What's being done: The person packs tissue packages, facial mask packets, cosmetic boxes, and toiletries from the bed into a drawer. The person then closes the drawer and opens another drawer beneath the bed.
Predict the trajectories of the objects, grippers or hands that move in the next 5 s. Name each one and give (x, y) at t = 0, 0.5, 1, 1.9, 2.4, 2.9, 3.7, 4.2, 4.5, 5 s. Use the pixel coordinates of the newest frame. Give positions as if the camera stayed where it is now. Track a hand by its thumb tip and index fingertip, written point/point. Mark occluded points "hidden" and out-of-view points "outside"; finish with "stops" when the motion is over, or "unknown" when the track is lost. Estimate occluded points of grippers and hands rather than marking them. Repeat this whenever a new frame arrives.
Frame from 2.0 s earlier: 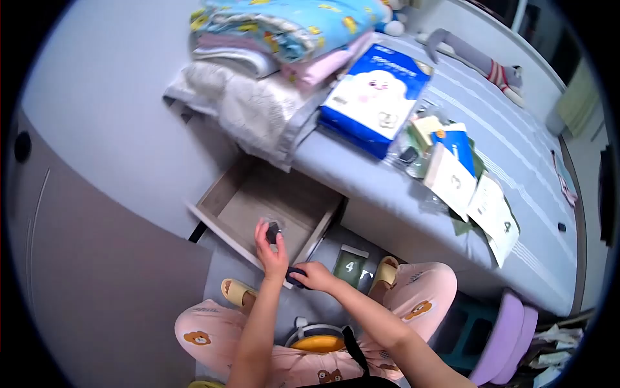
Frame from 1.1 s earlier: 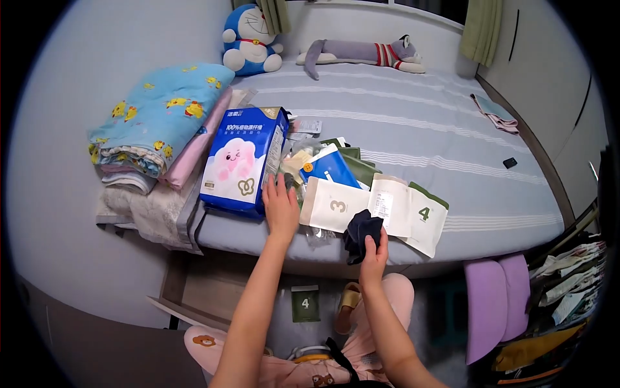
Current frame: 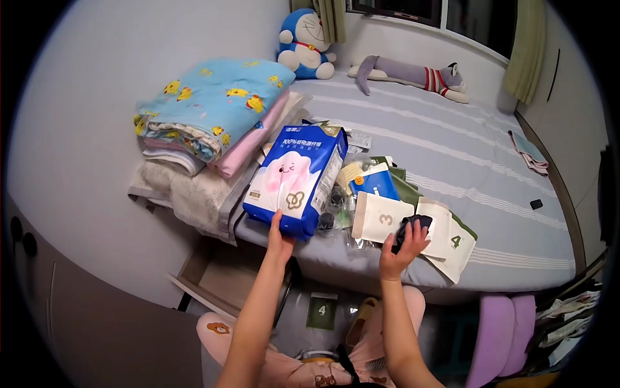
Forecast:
dark navy cloth: (413, 231) (423, 223) stops
blue tissue package with cloud print: (295, 178) (273, 213) (219, 286) (237, 255) stops
white mask packet marked 3: (382, 219) (382, 219) (382, 219) (382, 219) (382, 219) (384, 214) (350, 211) (348, 227) (351, 236) (346, 242)
blue mask packet: (374, 182) (374, 182) (374, 182) (374, 182) (374, 182) (374, 182) (378, 194) (362, 203) (332, 271) hidden
green mask packet: hidden hidden hidden hidden hidden hidden (389, 246) (389, 246) (391, 231) (377, 222)
left hand: (279, 211)/(287, 206) (267, 279)/(262, 262) (211, 323)/(209, 315) (250, 277)/(242, 268) (251, 280)/(250, 274) (359, 243)/(362, 222) (361, 224)/(335, 206) (349, 231)/(338, 220) (348, 238)/(345, 233) (343, 249)/(342, 237)
right hand: (392, 236)/(408, 224) (276, 281)/(304, 246) (253, 298)/(255, 279) (265, 302)/(269, 301) (282, 280)/(280, 273) (387, 243)/(390, 226) (386, 209)/(408, 198) (377, 227)/(376, 219) (393, 234)/(411, 221) (387, 231)/(385, 226)

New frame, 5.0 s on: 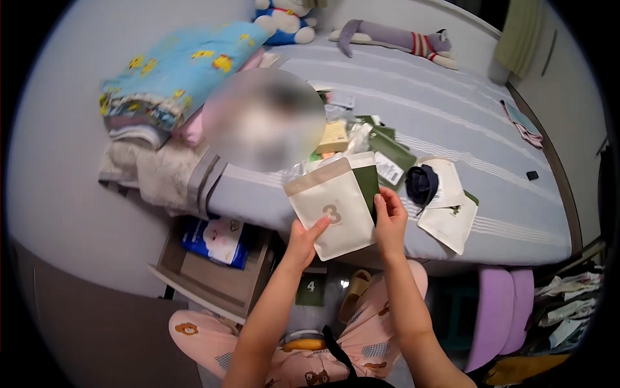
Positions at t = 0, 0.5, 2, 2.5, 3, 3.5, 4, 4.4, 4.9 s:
white mask packet marked 3: (329, 210) (224, 270) (193, 259) (189, 253) (185, 252) (186, 248) (186, 255) stops
green mask packet: (365, 184) (241, 251) hidden hidden hidden hidden hidden hidden hidden
left hand: (327, 218)/(324, 205) (219, 274)/(213, 267) (181, 267)/(178, 253) (180, 260)/(168, 248) (174, 250)/(165, 246) (177, 257)/(167, 243) (206, 257)/(207, 259) (306, 205)/(312, 200) (370, 182)/(355, 161)
right hand: (378, 196)/(376, 190) (315, 286)/(324, 286) (197, 260)/(209, 239) (191, 262)/(193, 248) (183, 262)/(181, 243) (188, 258)/(187, 233) (215, 252)/(213, 243) (338, 205)/(346, 191) (385, 150)/(405, 141)

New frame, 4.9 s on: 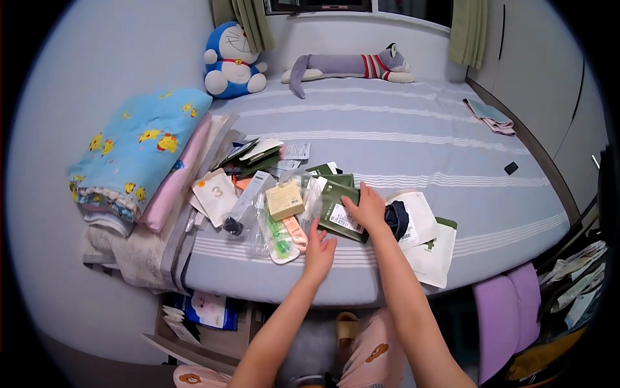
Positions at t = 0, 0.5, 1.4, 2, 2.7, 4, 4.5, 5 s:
bunch of green mask packets with barcode labels: (342, 213) (318, 240) (298, 248) (295, 251) (321, 313) (178, 325) (174, 326) (173, 326)
green mask packet: (338, 182) (328, 195) (319, 237) (316, 241) hidden hidden hidden hidden
green mask packet: (323, 170) (323, 170) (316, 187) (330, 201) hidden hidden hidden hidden
left hand: (333, 239)/(315, 219) (310, 241)/(283, 229) (287, 254)/(277, 243) (282, 258)/(274, 246) (306, 334)/(298, 302) (172, 322)/(170, 312) (181, 331)/(176, 319) (183, 338)/(181, 322)
right hand: (344, 200)/(365, 185) (343, 197)/(355, 190) (332, 199)/(330, 196) (339, 207)/(338, 206) (331, 316)/(332, 303) (178, 338)/(175, 316) (184, 343)/(176, 328) (207, 332)/(206, 326)

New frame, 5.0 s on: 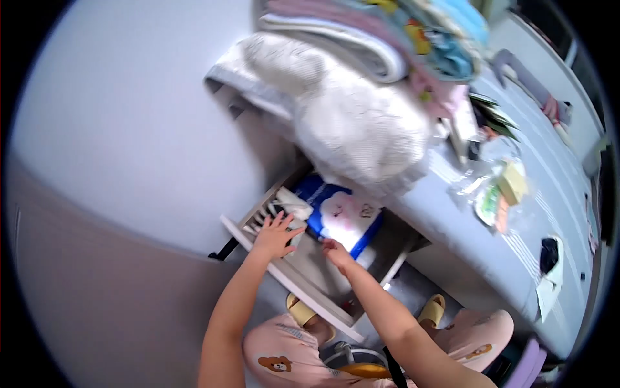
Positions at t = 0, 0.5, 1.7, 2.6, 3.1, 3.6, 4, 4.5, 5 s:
bunch of white mask packets, one green-edged: (549, 286) (549, 286) (546, 287) (545, 250) (536, 255) (495, 216) (490, 195) (488, 192) (522, 194)
white mask packet with tan edge: (520, 175) (520, 175) (520, 175) (520, 175) (520, 175) (520, 175) (520, 175) (516, 172) (545, 191)
clear bag with toothbrushes and yellow box: (504, 194) (504, 194) (504, 194) (504, 194) (504, 194) (504, 194) (513, 183) (496, 200) (496, 200)
left hand: (292, 248)/(304, 227) (482, 284)/(485, 281) (549, 283)/(550, 251) (541, 281)/(552, 270) (532, 273)/(527, 224) (500, 228)/(478, 187) (493, 207)/(468, 169) (492, 202)/(465, 167) (528, 197)/(509, 164)
right hand: (321, 251)/(320, 241) (498, 277)/(500, 267) (549, 302)/(554, 305) (535, 281)/(547, 260) (541, 268)/(542, 258) (534, 205)/(532, 202) (510, 189)/(508, 184) (524, 182)/(523, 187) (548, 207)/(543, 198)

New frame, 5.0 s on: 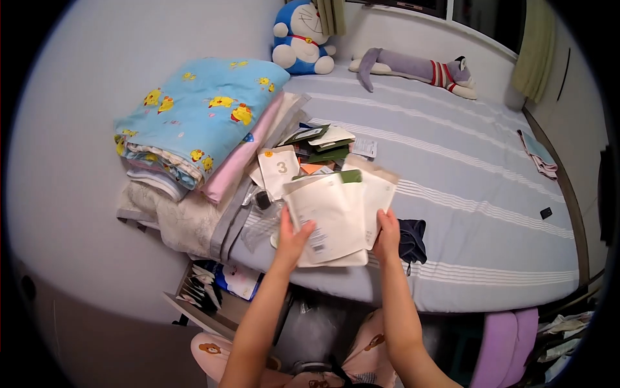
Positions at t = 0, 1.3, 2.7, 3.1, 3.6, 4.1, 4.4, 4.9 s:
bunch of white mask packets, one green-edged: (325, 218) (348, 206) (249, 280) (243, 288) (239, 289) (223, 291) stops
white mask packet with tan edge: (376, 194) (351, 190) hidden hidden hidden hidden hidden hidden
white mask packet with orange sticker: (279, 170) (275, 173) (232, 299) (231, 302) (226, 300) hidden hidden hidden
left hand: (314, 224)/(295, 202) (273, 183)/(254, 176) (230, 319)/(219, 288) (222, 307)/(205, 287) (218, 298)/(206, 287) (225, 287)/(225, 284) (279, 254)/(280, 250) (321, 135)/(307, 125)
right hand: (380, 209)/(375, 202) (360, 212)/(353, 204) (234, 320)/(243, 300) (239, 316)/(243, 303) (229, 313)/(233, 303) (240, 295)/(237, 288) (300, 244)/(297, 232) (376, 143)/(379, 154)

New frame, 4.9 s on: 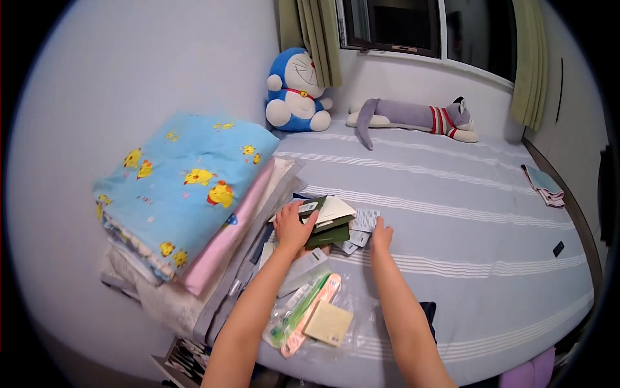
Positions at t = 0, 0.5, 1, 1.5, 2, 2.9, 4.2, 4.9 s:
stack of green, white and blue mask packets: (324, 219) (320, 226) (354, 251) (374, 338) (376, 331) (389, 352) (231, 385) (213, 367)
bunch of small pale sachets: (361, 228) (357, 211) (408, 247) (421, 323) (422, 308) stops
left hand: (315, 214)/(300, 202) (328, 228)/(313, 207) (367, 282)/(369, 240) (360, 360)/(376, 341) (363, 348)/(375, 340) (386, 385)/(360, 357) outside/(208, 381) (197, 380)/(191, 361)
right hand: (378, 216)/(382, 226) (342, 218)/(344, 217) (386, 262)/(392, 252) (427, 354)/(452, 347) (399, 317)/(418, 304) (414, 384)/(443, 352) outside (212, 384)/(220, 378)

